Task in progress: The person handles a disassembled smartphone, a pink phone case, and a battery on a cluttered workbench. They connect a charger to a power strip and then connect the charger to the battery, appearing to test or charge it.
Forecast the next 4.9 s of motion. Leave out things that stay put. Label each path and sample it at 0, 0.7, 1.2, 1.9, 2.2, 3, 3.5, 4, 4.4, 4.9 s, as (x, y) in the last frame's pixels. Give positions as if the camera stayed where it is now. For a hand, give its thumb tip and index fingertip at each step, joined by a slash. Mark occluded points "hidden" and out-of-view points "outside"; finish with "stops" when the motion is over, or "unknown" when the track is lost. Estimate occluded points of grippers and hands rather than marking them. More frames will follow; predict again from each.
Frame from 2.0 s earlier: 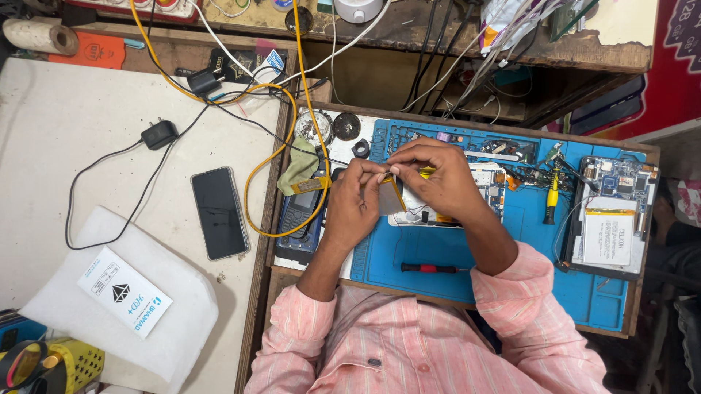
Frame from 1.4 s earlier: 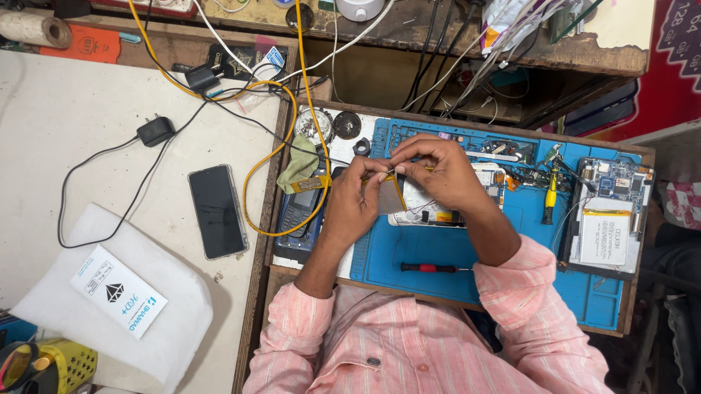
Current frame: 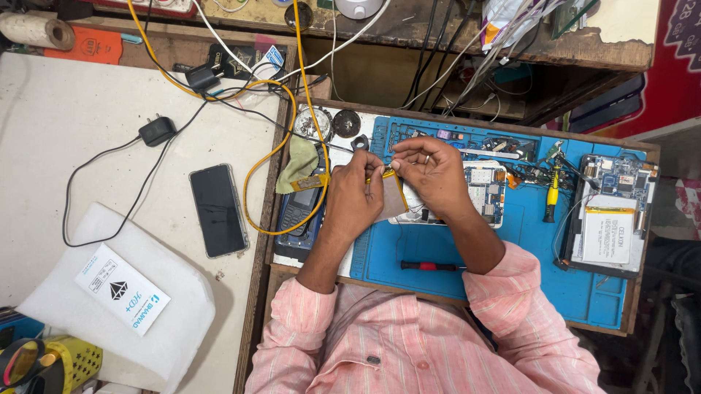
silver battery with yellow tape edges: (392, 197) (395, 199) (397, 200) (397, 200) (399, 204) (413, 204) stops
left hand: (380, 169)/(376, 165) (384, 169)/(381, 166) (384, 170)/(380, 166) (385, 173)/(383, 169) (394, 176)/(391, 173) (410, 169)/(410, 166) (415, 168)/(414, 166) (415, 168)/(416, 166) stops
right hand: (394, 165)/(395, 148) (399, 168)/(399, 154) (401, 166)/(404, 153) (406, 172)/(415, 167) (416, 178)/(424, 177) (431, 176)/(437, 172) (435, 174)/(441, 169) stops

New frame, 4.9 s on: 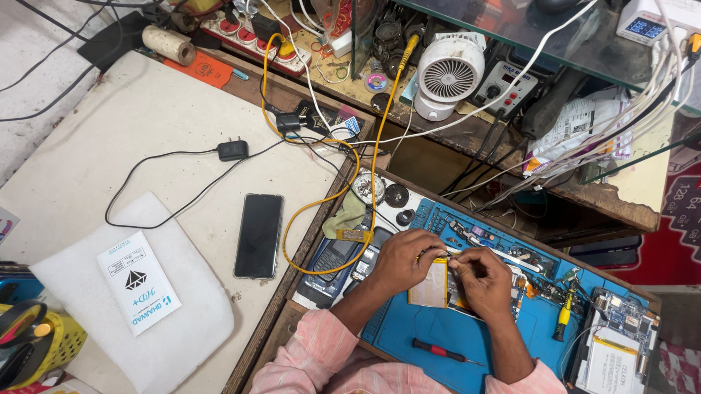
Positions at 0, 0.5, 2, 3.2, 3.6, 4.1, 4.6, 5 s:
silver battery with yellow tape edges: (429, 283) (428, 284) (423, 289) (417, 291) stops
left hand: (442, 251)/(441, 247) (441, 252)/(440, 249) (434, 257)/(433, 253) (426, 258)/(426, 254) (421, 258)/(423, 253) (420, 258)/(423, 253) (414, 253)/(418, 249) (415, 254)/(419, 250)
right hand: (451, 263)/(458, 260) (453, 263)/(457, 260) (445, 269)/(448, 267) (438, 270)/(444, 270) (433, 271)/(439, 270) (435, 270)/(439, 269) (425, 267)/(435, 264) (427, 269)/(436, 266)

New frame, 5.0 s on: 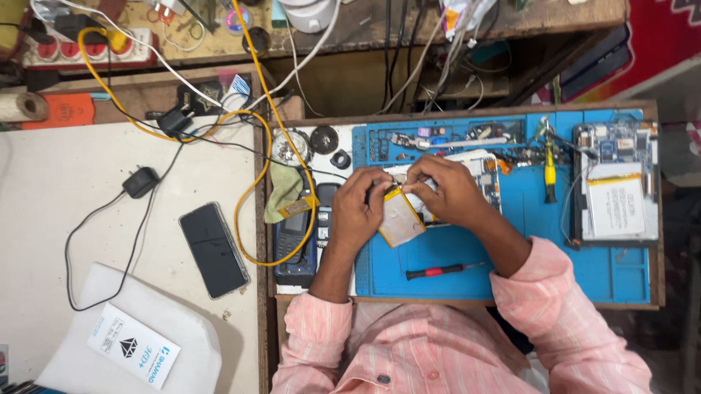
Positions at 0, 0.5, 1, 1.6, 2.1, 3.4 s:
silver battery with yellow tape edges: (399, 218) (408, 214) (411, 213) (399, 221) (394, 223) (384, 230)
left hand: (385, 182)/(386, 176) (399, 178)/(397, 173) (401, 178)/(400, 174) (385, 186)/(385, 182) (376, 188)/(378, 183) (364, 195)/(366, 190)
right hand: (405, 189)/(413, 181) (419, 183)/(425, 181) (423, 181)/(427, 180) (407, 190)/(411, 184) (396, 193)/(402, 187) (385, 197)/(392, 190)

